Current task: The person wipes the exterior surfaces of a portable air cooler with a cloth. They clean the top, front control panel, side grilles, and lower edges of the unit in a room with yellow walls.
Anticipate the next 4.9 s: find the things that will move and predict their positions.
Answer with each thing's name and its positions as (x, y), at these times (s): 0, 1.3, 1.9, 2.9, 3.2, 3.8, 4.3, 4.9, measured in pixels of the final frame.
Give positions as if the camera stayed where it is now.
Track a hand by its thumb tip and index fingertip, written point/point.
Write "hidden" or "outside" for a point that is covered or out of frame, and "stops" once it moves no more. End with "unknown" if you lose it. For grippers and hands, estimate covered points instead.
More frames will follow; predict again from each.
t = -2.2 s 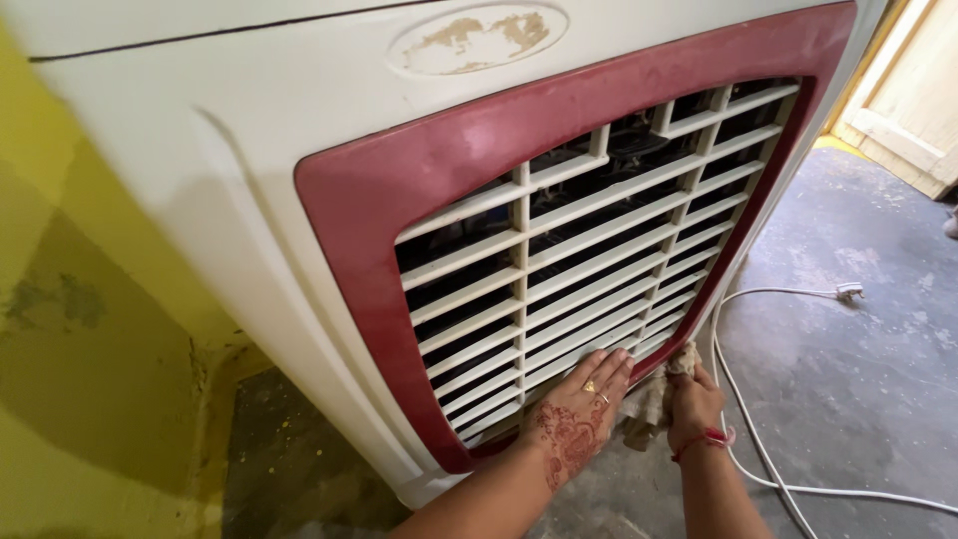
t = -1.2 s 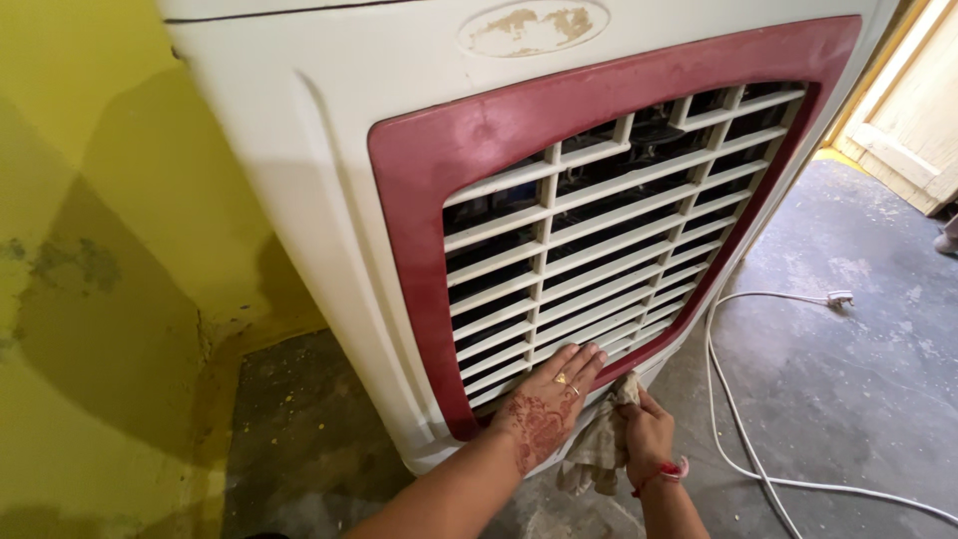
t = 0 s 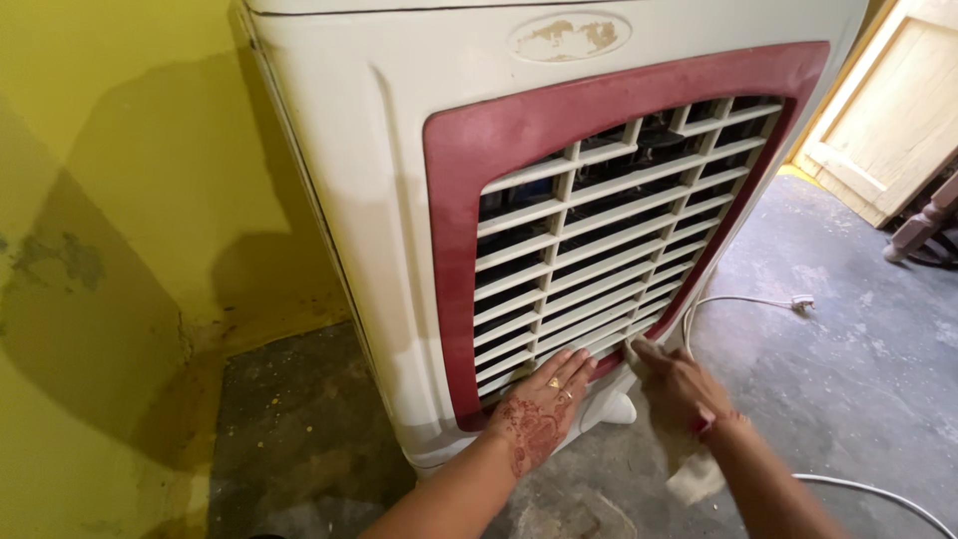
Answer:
beige cleaning cloth: (674, 437) (678, 388) (594, 446) (520, 495) (548, 473) (530, 469) (538, 477) (562, 489)
left hand: (557, 414)/(584, 375) (571, 422)/(597, 386) (508, 425)/(524, 391) (445, 386)/(504, 352) (442, 391)/(497, 352) (444, 389)/(497, 352) (444, 392)/(497, 354) (476, 458)/(525, 418)
right hand: (651, 384)/(625, 345) (667, 348)/(643, 333) (586, 398)/(574, 373) (508, 415)/(498, 398) (529, 426)/(513, 402) (511, 396)/(503, 381) (513, 413)/(501, 400) (576, 426)/(551, 417)

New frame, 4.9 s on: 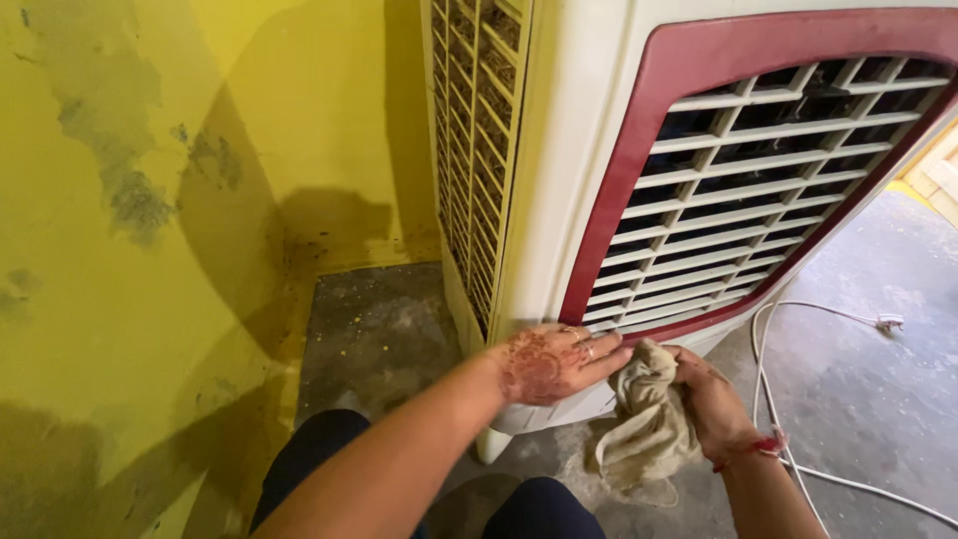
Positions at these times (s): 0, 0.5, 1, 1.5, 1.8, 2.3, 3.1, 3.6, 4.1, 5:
beige cleaning cloth: (645, 421) (638, 430) (603, 406) (615, 428) (605, 406) (619, 428) (596, 417) (592, 410) (582, 405) (634, 414)
left hand: (572, 377)/(624, 350) (637, 372)/(628, 361) (633, 362)/(636, 344) (619, 380)/(618, 357) (602, 367)/(595, 350) (563, 362)/(568, 349) (561, 363)/(569, 349) (557, 357)/(559, 348) (557, 356)/(560, 349) (644, 395)/(633, 379)
right hand: (668, 367)/(642, 358) (675, 365)/(659, 348) (654, 386)/(644, 333) (641, 386)/(639, 366) (660, 373)/(654, 369) (608, 350)/(615, 337) (614, 330)/(619, 327) (626, 327)/(649, 336) (593, 335)/(614, 345) (669, 353)/(678, 360)

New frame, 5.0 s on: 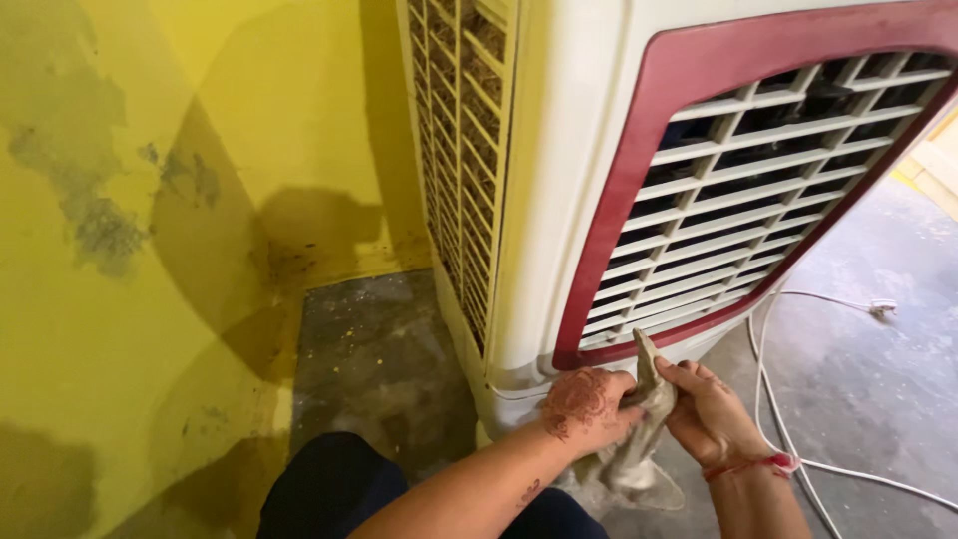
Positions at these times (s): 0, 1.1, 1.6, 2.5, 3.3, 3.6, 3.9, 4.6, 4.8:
beige cleaning cloth: (636, 431) (658, 426) (708, 413) (700, 392) (632, 423) (627, 418) (612, 425) (616, 417) (603, 424)
left hand: (646, 413)/(633, 395) (685, 367)/(668, 359) (707, 386)/(706, 324) (675, 406)/(671, 400) (625, 376)/(624, 364) (593, 392)/(582, 374) (580, 346)/(604, 323) (556, 331)/(599, 297) (553, 335)/(599, 299)
right hand: (670, 364)/(679, 371) (683, 401)/(675, 389) (734, 378)/(717, 371) (703, 362)/(724, 328) (627, 363)/(629, 340) (647, 375)/(642, 339) (604, 365)/(607, 343) (611, 348)/(620, 332) (575, 349)/(582, 332)

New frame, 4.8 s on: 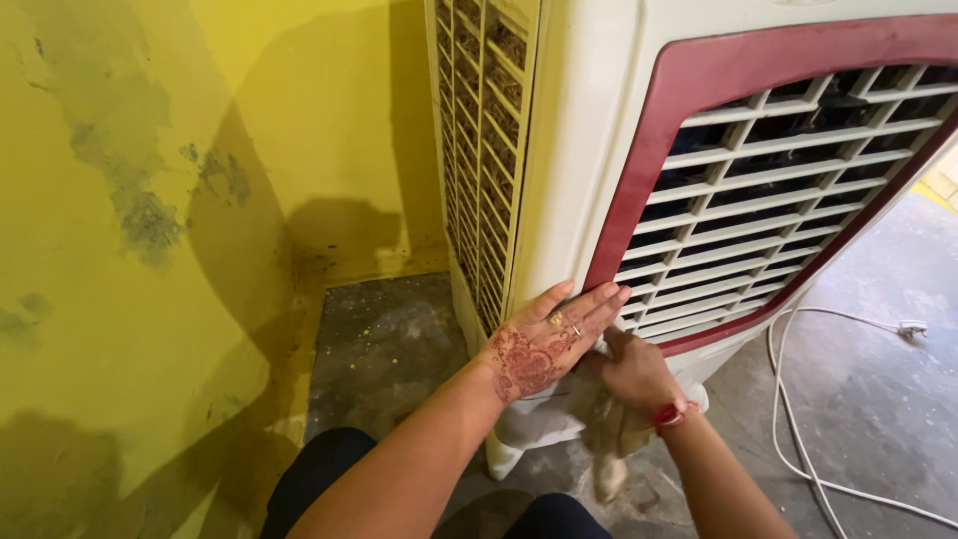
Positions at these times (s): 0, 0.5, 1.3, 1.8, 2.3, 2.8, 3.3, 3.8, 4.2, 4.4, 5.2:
beige cleaning cloth: (614, 427) (628, 409) (643, 378) (622, 386) (619, 377) (694, 372) (725, 355) (724, 356) (696, 373) (709, 370) (678, 392)
left hand: (568, 336)/(614, 303) (568, 323)/(608, 287) (564, 320)/(606, 286) (560, 323)/(604, 284) (567, 323)/(611, 283) (658, 341)/(696, 292) (682, 327)/(709, 279) (683, 328)/(706, 283) (681, 328)/(702, 288) (674, 326)/(696, 289) (667, 339)/(695, 296)
right hand: (589, 352)/(597, 336) (631, 341)/(641, 322) (633, 311)/(637, 295) (672, 310)/(654, 275) (614, 311)/(615, 276) (687, 299)/(684, 267) (751, 284)/(758, 259) (760, 316)/(781, 295) (723, 310)/(733, 273) (734, 307)/(741, 282) (715, 334)/(730, 297)

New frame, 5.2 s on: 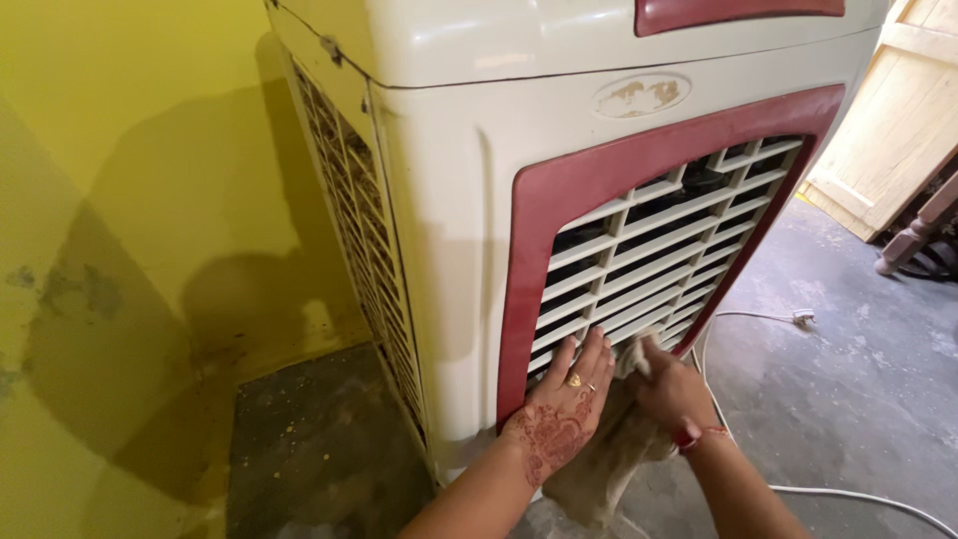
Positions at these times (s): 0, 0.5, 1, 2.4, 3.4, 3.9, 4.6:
beige cleaning cloth: (614, 442) (624, 424) (647, 421) (671, 393) (688, 381) (685, 380) (764, 391)
left hand: (588, 403)/(607, 354) (583, 402)/(594, 361) (597, 410)/(633, 368) (636, 414)/(654, 345) (672, 376)/(669, 337) (650, 390)/(656, 341) (729, 354)/(724, 355)
right hand: (636, 375)/(643, 334) (614, 426)/(615, 392) (654, 380)/(661, 353) (681, 362)/(690, 346) (686, 327)/(692, 310) (703, 318)/(717, 314) (806, 345)/(769, 340)

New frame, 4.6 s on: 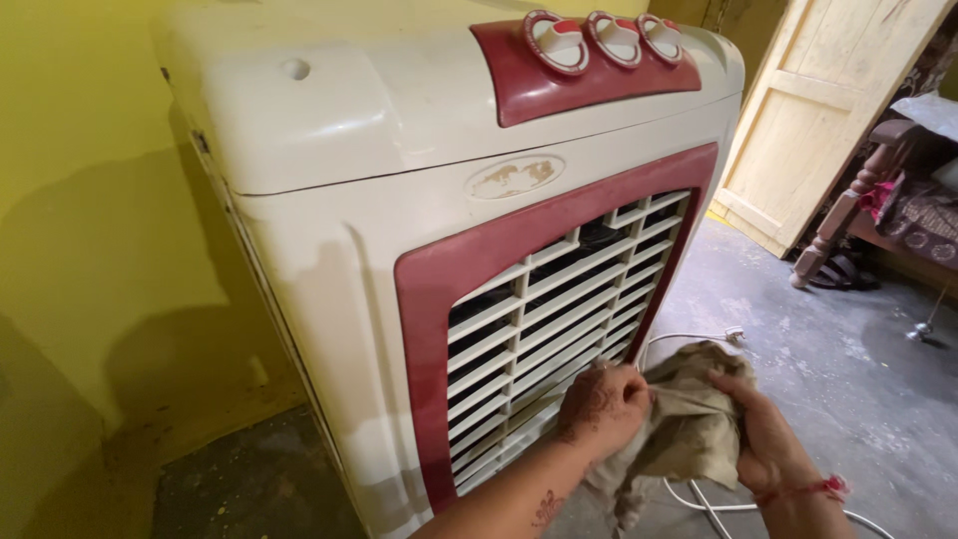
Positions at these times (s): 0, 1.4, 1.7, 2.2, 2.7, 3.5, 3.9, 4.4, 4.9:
beige cleaning cloth: (681, 422) (628, 439) (626, 428) (647, 404) (660, 396) (617, 424) (586, 458) (588, 391) (554, 460)
left hand: (645, 390)/(642, 391) (589, 355)/(595, 312) (591, 376)/(601, 316) (597, 379)/(604, 325) (621, 353)/(614, 317) (576, 393)/(574, 365) (550, 359)/(541, 334) (508, 354)/(508, 317) (520, 358)/(522, 319)
right hand: (714, 374)/(684, 371) (610, 334)/(605, 324) (649, 334)/(627, 318) (631, 319)/(618, 308) (658, 272)/(655, 260) (643, 309)/(628, 281) (567, 337)/(563, 326) (577, 311)/(593, 267) (553, 334)/(558, 305)

